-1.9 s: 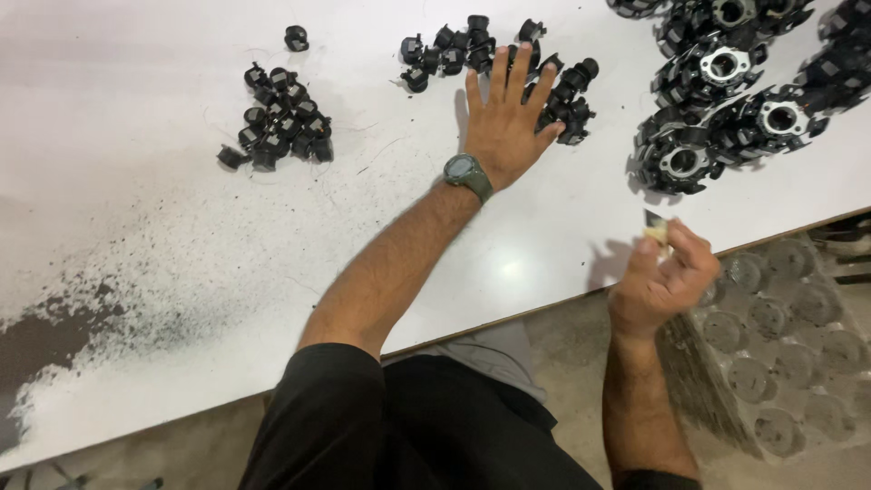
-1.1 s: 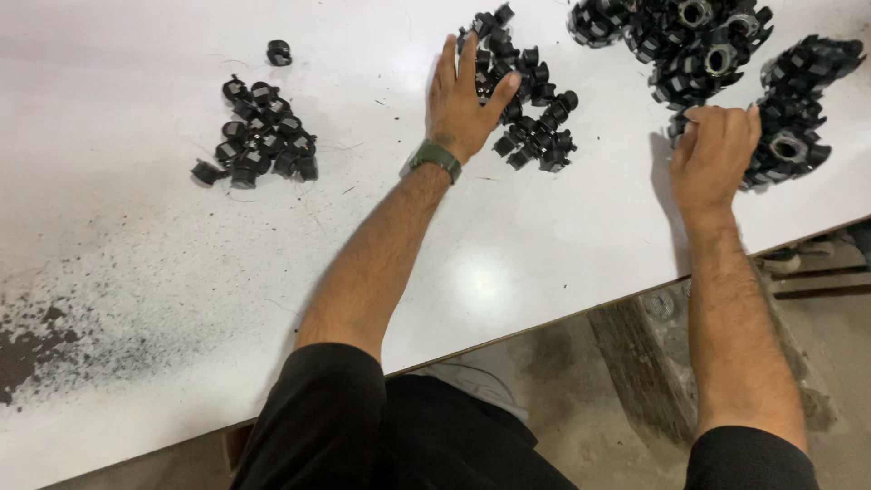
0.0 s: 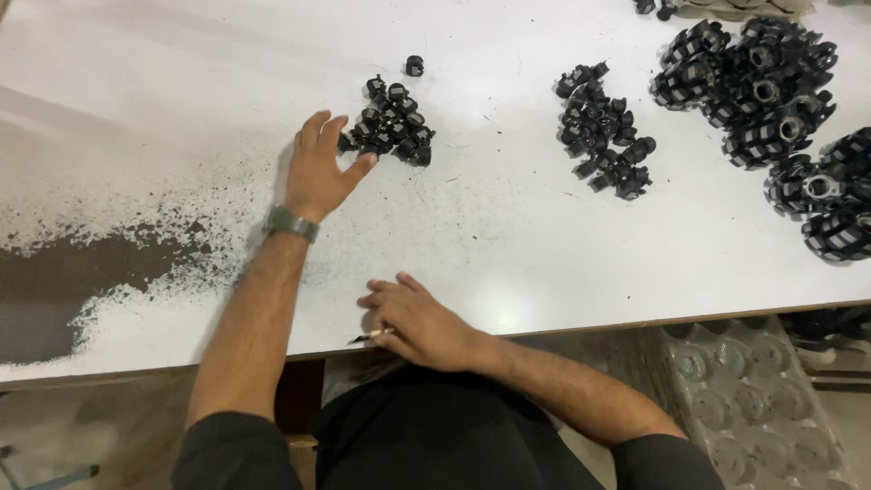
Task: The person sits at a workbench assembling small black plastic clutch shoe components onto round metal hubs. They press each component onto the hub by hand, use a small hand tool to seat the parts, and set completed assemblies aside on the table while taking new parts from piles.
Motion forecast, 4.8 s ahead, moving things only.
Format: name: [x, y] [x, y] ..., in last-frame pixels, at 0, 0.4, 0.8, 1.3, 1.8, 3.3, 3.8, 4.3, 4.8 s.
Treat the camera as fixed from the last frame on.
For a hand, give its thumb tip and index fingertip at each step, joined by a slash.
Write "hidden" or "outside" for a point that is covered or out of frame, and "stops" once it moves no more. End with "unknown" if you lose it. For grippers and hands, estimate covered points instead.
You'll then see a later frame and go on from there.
small blade with taped handle: [370, 335] [459, 298] [473, 300] [525, 289] [469, 307] [478, 358] [477, 362] [471, 361] [470, 334]
small black plastic spool: hidden hidden [403, 237] [402, 268] [428, 298] [459, 322] stops
left hand: [383, 151]/[348, 104] [425, 178]/[401, 111] [413, 247]/[400, 222] [391, 270]/[378, 240] [438, 310]/[426, 284] [446, 337]/[445, 330] [447, 337]/[448, 329] [442, 339]/[444, 331] [434, 338]/[427, 313]
right hand: [378, 335]/[380, 325] [461, 303]/[459, 298] [478, 306]/[477, 301] [526, 298]/[534, 297] [469, 334]/[465, 316] [468, 352]/[472, 341] [466, 354]/[469, 345] [462, 354]/[464, 350] [477, 342]/[469, 326]

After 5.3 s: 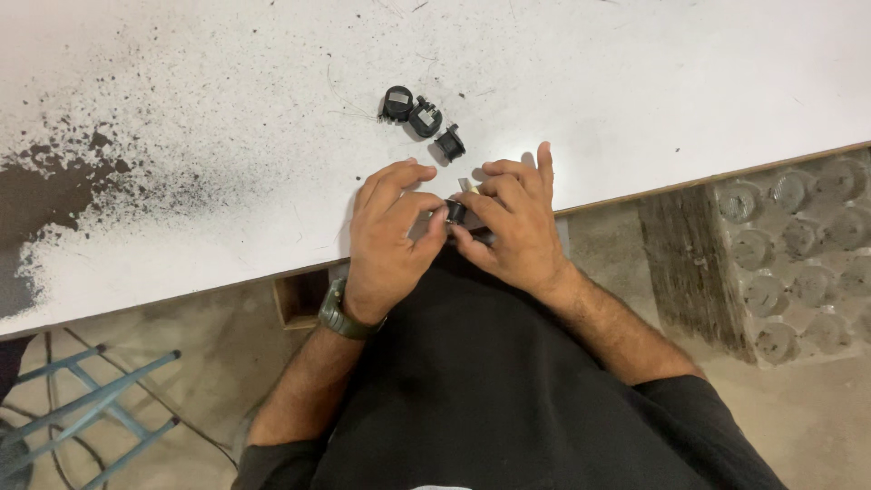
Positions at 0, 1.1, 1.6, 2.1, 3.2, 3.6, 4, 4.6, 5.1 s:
small blade with taped handle: [470, 188] [483, 244] [496, 231] [562, 131] [489, 169] [492, 173] [492, 201] [488, 236] [487, 235]
small black plastic spool: [456, 212] [463, 209] [475, 197] hidden hidden hidden hidden hidden hidden
small black plastic spool: [449, 143] [449, 143] [449, 143] [453, 167] [466, 198] stops
left hand: [439, 217]/[436, 209] [448, 223]/[439, 217] [459, 219]/[452, 212] [469, 173]/[455, 147] [452, 242]/[456, 195] [458, 227]/[462, 215] [461, 232]/[441, 206] [448, 221]/[447, 210] [446, 217]/[443, 210]
right hand: [457, 229]/[462, 200] [475, 237]/[474, 226] [489, 211]/[488, 204] [562, 155]/[553, 144] [466, 215]/[480, 186] [468, 215]/[481, 189] [486, 217]/[488, 210] [475, 228]/[477, 219] [476, 228]/[478, 222]

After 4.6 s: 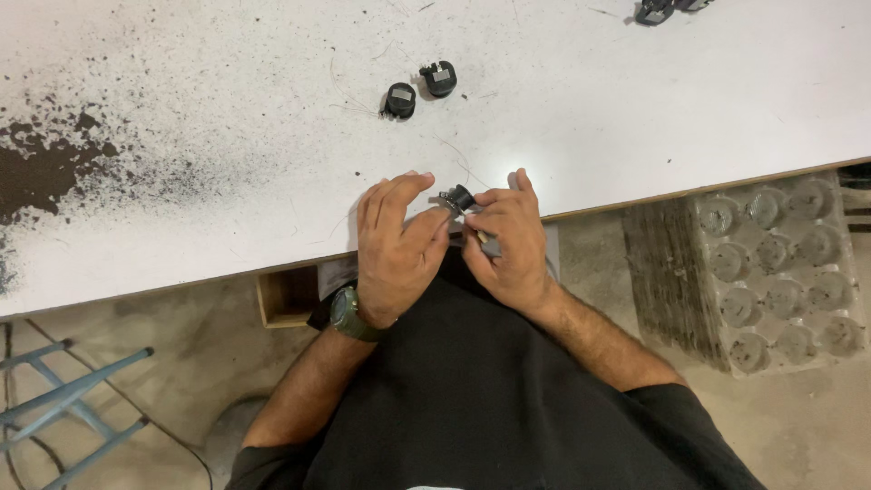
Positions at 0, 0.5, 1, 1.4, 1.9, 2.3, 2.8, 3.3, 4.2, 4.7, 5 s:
small blade with taped handle: [482, 238] [481, 237] [476, 236] [494, 169] [475, 179] [474, 184] [479, 241] [481, 211] [487, 154] [479, 176] [481, 179]
small black plastic spool: [399, 99] [399, 99] [399, 99] [399, 99] [399, 99] [399, 99] [399, 99] [399, 99] [426, 172] [460, 204] [462, 204]
left hand: [443, 222]/[443, 210] [441, 218]/[438, 210] [441, 219]/[443, 208] [433, 216]/[420, 188] [428, 217]/[430, 208] [435, 208]/[428, 200] [446, 217]/[435, 214] [451, 225]/[442, 220] [432, 189]/[430, 151] [443, 215]/[450, 195] [437, 220]/[444, 200]
right hand: [469, 230]/[472, 221] [470, 230]/[473, 224] [468, 225]/[462, 220] [480, 213]/[483, 189] [454, 220]/[467, 193] [455, 224]/[466, 198] [468, 236]/[471, 223] [475, 230]/[474, 223] [469, 215]/[475, 172] [458, 218]/[473, 194] [458, 221]/[476, 198]

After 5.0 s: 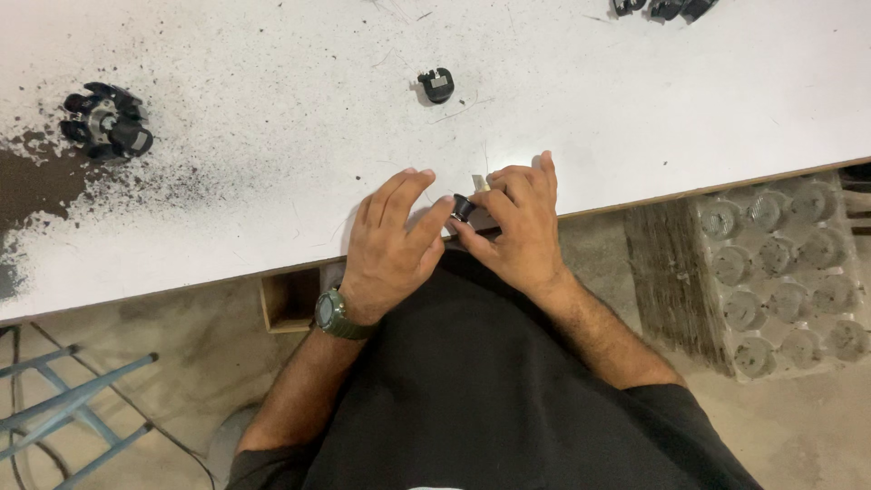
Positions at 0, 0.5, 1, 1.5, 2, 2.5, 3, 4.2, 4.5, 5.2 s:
small blade with taped handle: [480, 184] [489, 179] [484, 243] [481, 243] [478, 248] [475, 216] [472, 184] [474, 245] [473, 244] [493, 161]
small black plastic spool: [461, 208] [456, 206] [457, 207] [458, 206] [456, 206] [454, 201] [452, 208] [449, 211] [451, 208] [609, 35]
small black plastic spool: [437, 84] [437, 84] [437, 84] [437, 84] [437, 84] [437, 84] [437, 84] [437, 84] [437, 84] [438, 102]
left hand: [437, 224]/[444, 204] [442, 228]/[439, 213] [443, 226]/[442, 217] [445, 221]/[442, 213] [443, 227]/[440, 215] [440, 226]/[429, 210] [441, 225]/[441, 218] [433, 230]/[427, 225] [436, 234]/[432, 225] [443, 106]/[436, 75]
right hand: [459, 225]/[476, 202] [462, 229]/[477, 200] [470, 236]/[473, 228] [470, 237]/[470, 228] [465, 234]/[464, 231] [487, 216]/[476, 202] [454, 223]/[463, 199] [461, 237]/[461, 225] [464, 232]/[457, 224] [496, 180]/[485, 170]

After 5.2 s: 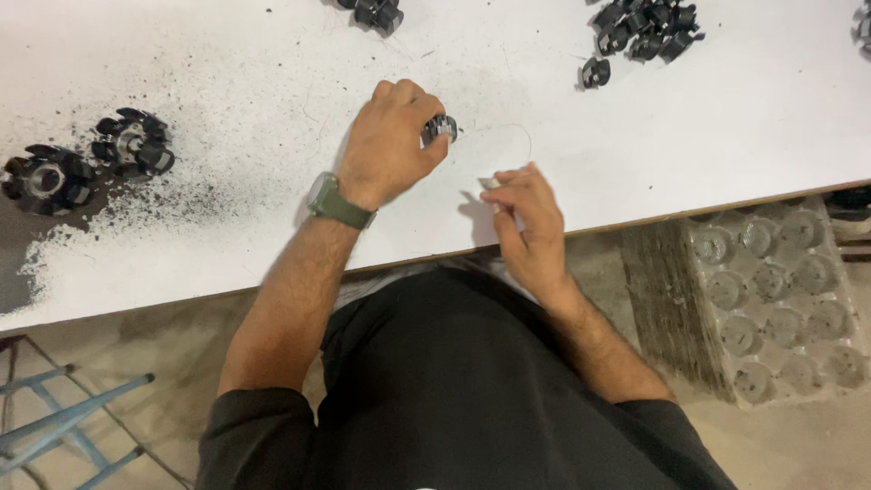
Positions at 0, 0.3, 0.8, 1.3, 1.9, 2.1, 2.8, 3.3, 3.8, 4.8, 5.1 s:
small blade with taped handle: [490, 185] [480, 182] [478, 201] [477, 260] [478, 264] [478, 264] [479, 228] [480, 203] [473, 212] [486, 230] [484, 263]
small black plastic spool: [440, 131] [452, 209] [458, 225] [452, 226] [454, 226] [453, 228] [451, 226] [457, 226] [453, 231] [461, 233] [464, 234]
left hand: [444, 134]/[438, 107] [449, 225]/[451, 197] [443, 243]/[442, 230] [443, 246]/[437, 236] [449, 245]/[446, 243] [442, 246]/[438, 239] [435, 245]/[435, 237] [442, 234]/[442, 223] [436, 239]/[434, 232] [445, 238]/[437, 234] [451, 244]/[441, 244]
right hand: [493, 203]/[482, 194] [463, 237]/[470, 199] [460, 243]/[471, 219] [468, 258]/[468, 246] [468, 259]/[469, 249] [468, 259]/[468, 251] [463, 254]/[457, 246] [457, 243]/[462, 215] [452, 248]/[459, 224] [475, 248]/[476, 239] [472, 256]/[474, 247]

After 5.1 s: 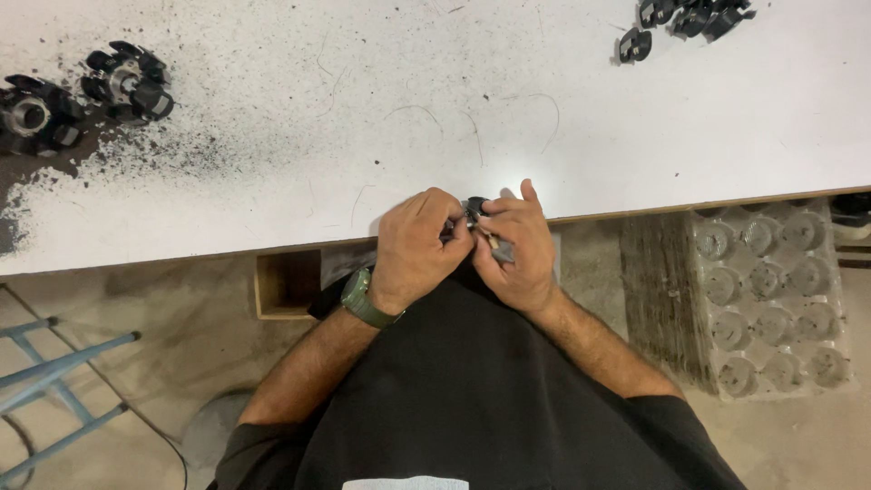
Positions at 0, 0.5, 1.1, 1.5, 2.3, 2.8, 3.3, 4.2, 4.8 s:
small blade with taped handle: [493, 241] [562, 171] [567, 10] [346, 155] [589, 57] [626, 68] [529, 185] [531, 186] [484, 215]
small black plastic spool: [475, 210] [514, 161] hidden hidden hidden hidden hidden hidden hidden
round metal hub with black spools: [127, 82] [127, 82] [127, 82] [127, 82] [134, 81] [321, 171] [391, 187] [448, 218] [454, 217]
left hand: [461, 219]/[451, 219] [425, 200]/[426, 191] [391, 197]/[389, 186] [211, 225]/[207, 223] [192, 86]/[99, 22] [368, 200]/[282, 115] [425, 224]/[373, 126] [458, 249]/[453, 157] [442, 204]/[430, 207]
right hand: [480, 233]/[485, 224] [543, 183]/[556, 171] [544, 7]/outside [347, 164]/[340, 142] [585, 58]/[597, 52] [621, 71]/[625, 72] [534, 193]/[540, 188] [529, 196]/[541, 187] [474, 217]/[482, 201]

